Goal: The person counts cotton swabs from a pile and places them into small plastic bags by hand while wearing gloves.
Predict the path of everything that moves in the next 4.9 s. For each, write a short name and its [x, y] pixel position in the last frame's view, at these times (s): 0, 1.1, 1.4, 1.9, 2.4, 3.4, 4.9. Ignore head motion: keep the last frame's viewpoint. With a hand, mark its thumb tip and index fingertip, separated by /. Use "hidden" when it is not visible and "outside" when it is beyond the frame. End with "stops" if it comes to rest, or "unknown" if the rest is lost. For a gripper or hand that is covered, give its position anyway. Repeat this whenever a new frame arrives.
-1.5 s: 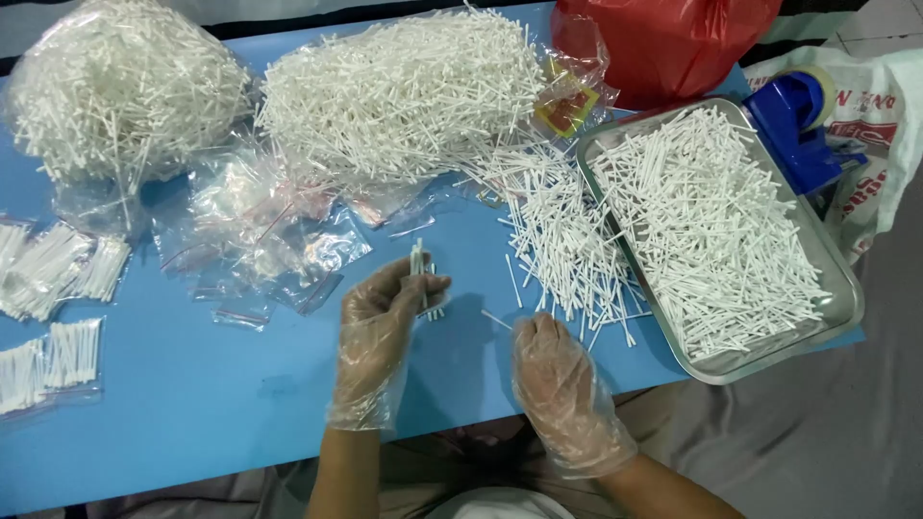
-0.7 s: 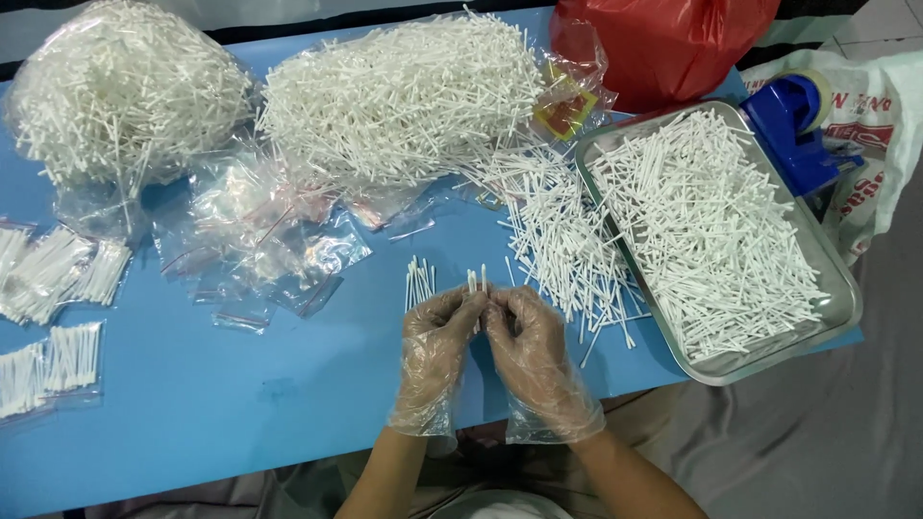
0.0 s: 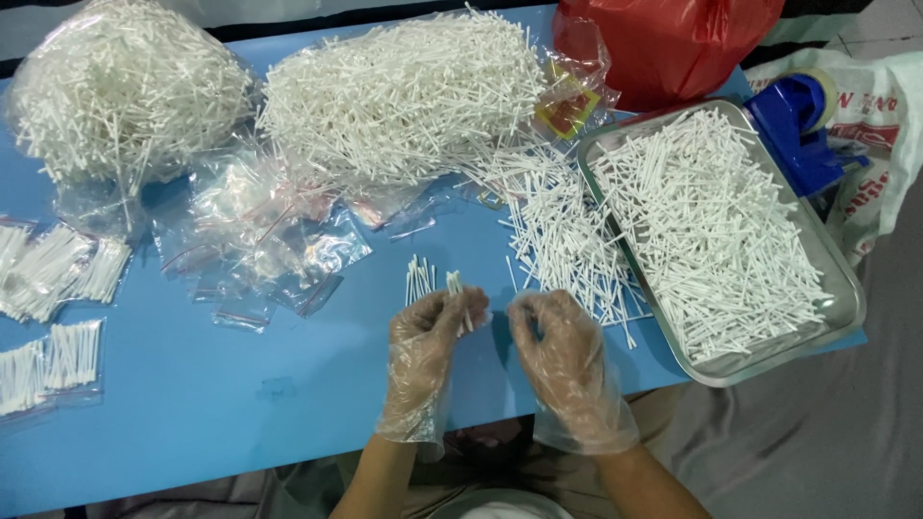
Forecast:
bunch of white cotton swabs: [459, 298] [450, 290] [457, 294] [411, 282] [423, 288] stops
left hand: [464, 294]/[474, 294] [464, 287]/[471, 300] [473, 298]/[475, 302] [421, 286]/[424, 287] [392, 291]/[393, 287] [532, 308]/[515, 301] [516, 291]/[513, 295]
right hand: [514, 311]/[520, 317] [456, 311]/[459, 319] [469, 308]/[472, 318] [466, 295]/[472, 315] [445, 294]/[447, 279] [573, 296]/[579, 292] [563, 276]/[564, 275]

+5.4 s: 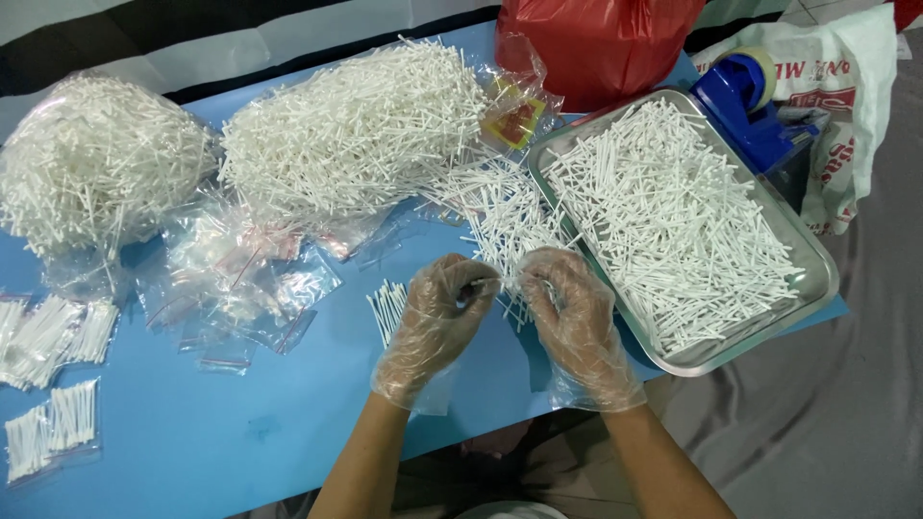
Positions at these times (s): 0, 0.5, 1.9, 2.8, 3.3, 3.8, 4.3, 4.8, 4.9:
bunch of white cotton swabs: [473, 290] [489, 275] [513, 288] [493, 289] [479, 275] [465, 271] [468, 275] stops
left hand: [495, 287]/[500, 283] [510, 276]/[509, 292] [504, 301]/[514, 305] [505, 288]/[507, 285] [498, 281]/[500, 286] [467, 263]/[481, 277] [470, 267]/[483, 279] [475, 267]/[485, 283] [482, 267]/[490, 282]
right hand: [522, 272]/[520, 273] [511, 281]/[504, 296] [508, 289]/[512, 269] [510, 300]/[512, 308] [500, 294]/[501, 311] [501, 323]/[523, 329] [499, 273]/[508, 290] [507, 284]/[533, 313] [500, 292]/[523, 323]

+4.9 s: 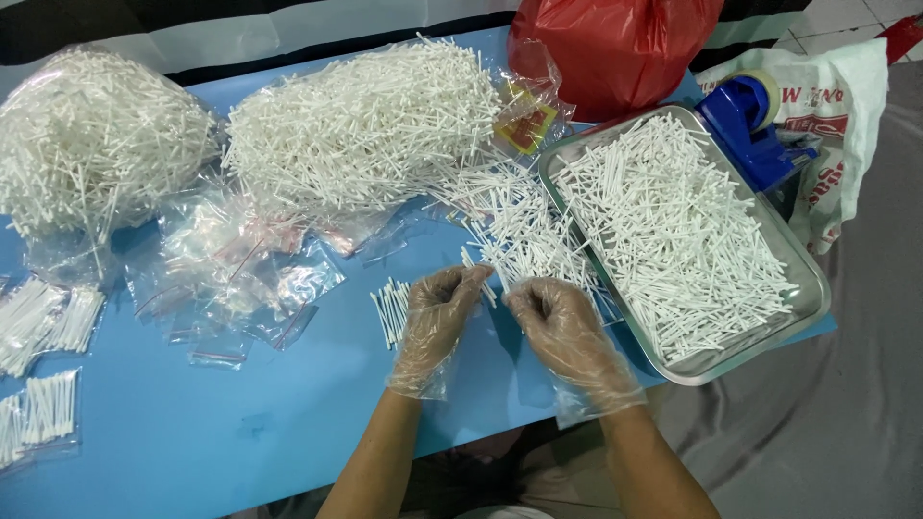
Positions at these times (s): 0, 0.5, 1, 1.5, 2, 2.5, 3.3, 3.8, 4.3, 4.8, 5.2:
bunch of white cotton swabs: [391, 311] [391, 311] [391, 311] [391, 311] [383, 315] [373, 315] [343, 318] [369, 325] stops
bunch of white cotton swabs: [477, 275] [485, 284] [487, 283] [453, 288] hidden hidden hidden hidden hidden hidden hidden
small clear zip bag: hidden hidden hidden hidden hidden hidden [255, 328] [265, 323] [254, 330] [325, 323] [375, 290]
left hand: [485, 268]/[491, 283] [490, 269]/[489, 299] [493, 269]/[489, 299] [464, 278]/[471, 305] [372, 315]/[377, 320] [370, 326]/[376, 325] [276, 336]/[238, 323] [293, 334]/[265, 321] [254, 331]/[251, 341] [308, 323]/[312, 335] [415, 320]/[375, 230]
right hand: [502, 293]/[524, 325] [507, 303]/[511, 328] [503, 286]/[512, 316] [491, 295]/[502, 318] [414, 304]/[434, 324] [414, 317]/[409, 307] [365, 311]/[370, 307] [358, 258]/[376, 253] [320, 311]/[326, 309] [336, 292]/[345, 300] [397, 281]/[419, 300]

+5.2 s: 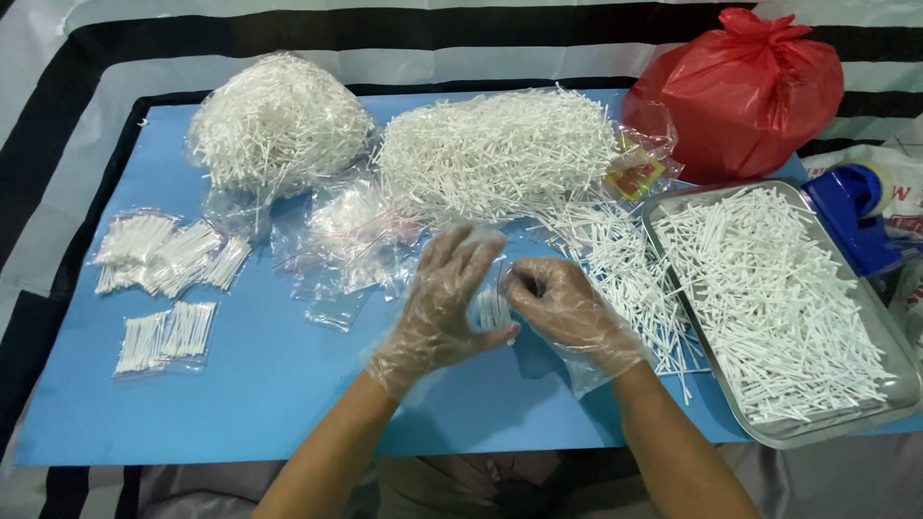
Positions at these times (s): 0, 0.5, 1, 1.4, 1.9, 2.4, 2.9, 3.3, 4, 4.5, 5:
small clear zip bag: [490, 288] [485, 286] [479, 283] [476, 292] [460, 282] [460, 283] [460, 287] [468, 291] [472, 295] [459, 286] [461, 288]
left hand: [516, 322]/[511, 237] [515, 314]/[496, 260] [498, 305]/[481, 261] [506, 322]/[500, 249] [485, 290]/[475, 242] [480, 293]/[469, 246] [483, 297]/[470, 251] [487, 303]/[482, 251] [490, 312]/[492, 255] [480, 296]/[473, 247] [481, 296]/[472, 248]
right hand: [509, 286]/[523, 306] [516, 271]/[523, 287] [496, 287]/[492, 284] [488, 295]/[484, 283] [516, 298]/[518, 293] [516, 329]/[520, 318] [551, 319]/[541, 305] [522, 297]/[527, 309] [502, 288]/[495, 284] [505, 313]/[479, 304] [507, 307]/[518, 300]

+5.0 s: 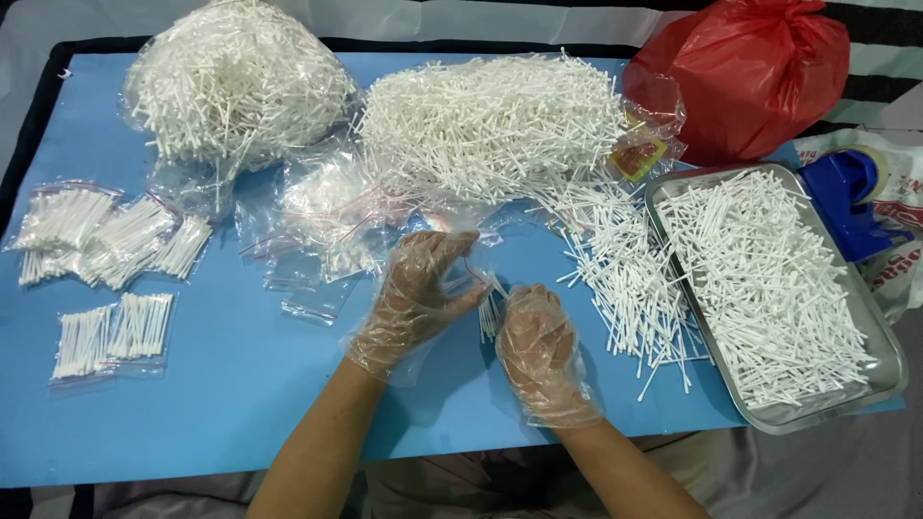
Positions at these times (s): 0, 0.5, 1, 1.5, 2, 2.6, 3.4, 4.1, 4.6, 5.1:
bunch of white cotton swabs: [489, 311] [489, 311] [489, 311] [489, 311] [489, 311] [489, 311] [489, 311] [489, 311] [489, 292] [501, 300]
left hand: [484, 284]/[477, 231] [482, 283]/[477, 232] [490, 296]/[493, 240] [496, 295]/[493, 239] [483, 284]/[474, 235] [487, 285]/[475, 235] [496, 296]/[490, 247] [492, 289]/[482, 237] [488, 281]/[473, 235] [486, 284]/[474, 235]
right hand: [510, 294]/[520, 286] [525, 290]/[525, 301] [540, 283]/[531, 296] [523, 277]/[516, 268] [508, 311]/[527, 306] [513, 299]/[511, 308] [527, 287]/[527, 305] [528, 275]/[531, 276] [510, 315]/[505, 298] [522, 298]/[520, 303]

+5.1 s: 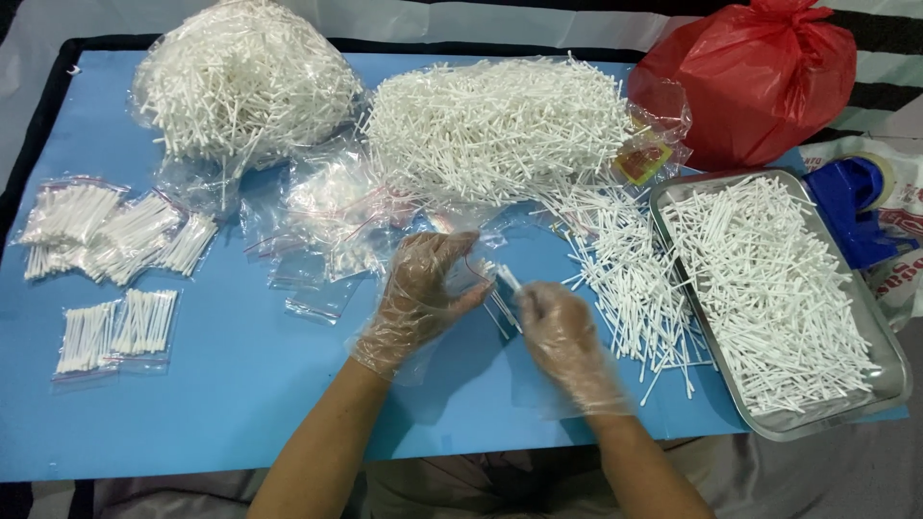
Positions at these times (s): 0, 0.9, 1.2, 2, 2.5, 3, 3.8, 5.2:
bunch of white cotton swabs: [503, 300] [503, 313] [498, 302] [523, 274] [494, 274] [472, 283] [492, 274] [515, 270]
small clear zip bag: [467, 275] [471, 276] [466, 269] [466, 271] [474, 280] [471, 283] [489, 274] [509, 270]
left hand: [489, 284]/[477, 234] [496, 285]/[484, 236] [487, 278]/[471, 230] [487, 278]/[474, 231] [496, 290]/[490, 241] [503, 287]/[494, 237] [473, 258]/[475, 261] [511, 274]/[497, 290]
right hand: [523, 298]/[521, 304] [508, 253]/[505, 241] [507, 321]/[525, 303] [546, 281]/[549, 293] [514, 276]/[508, 281] [491, 287]/[494, 272] [526, 265]/[524, 268] [516, 271]/[526, 274]

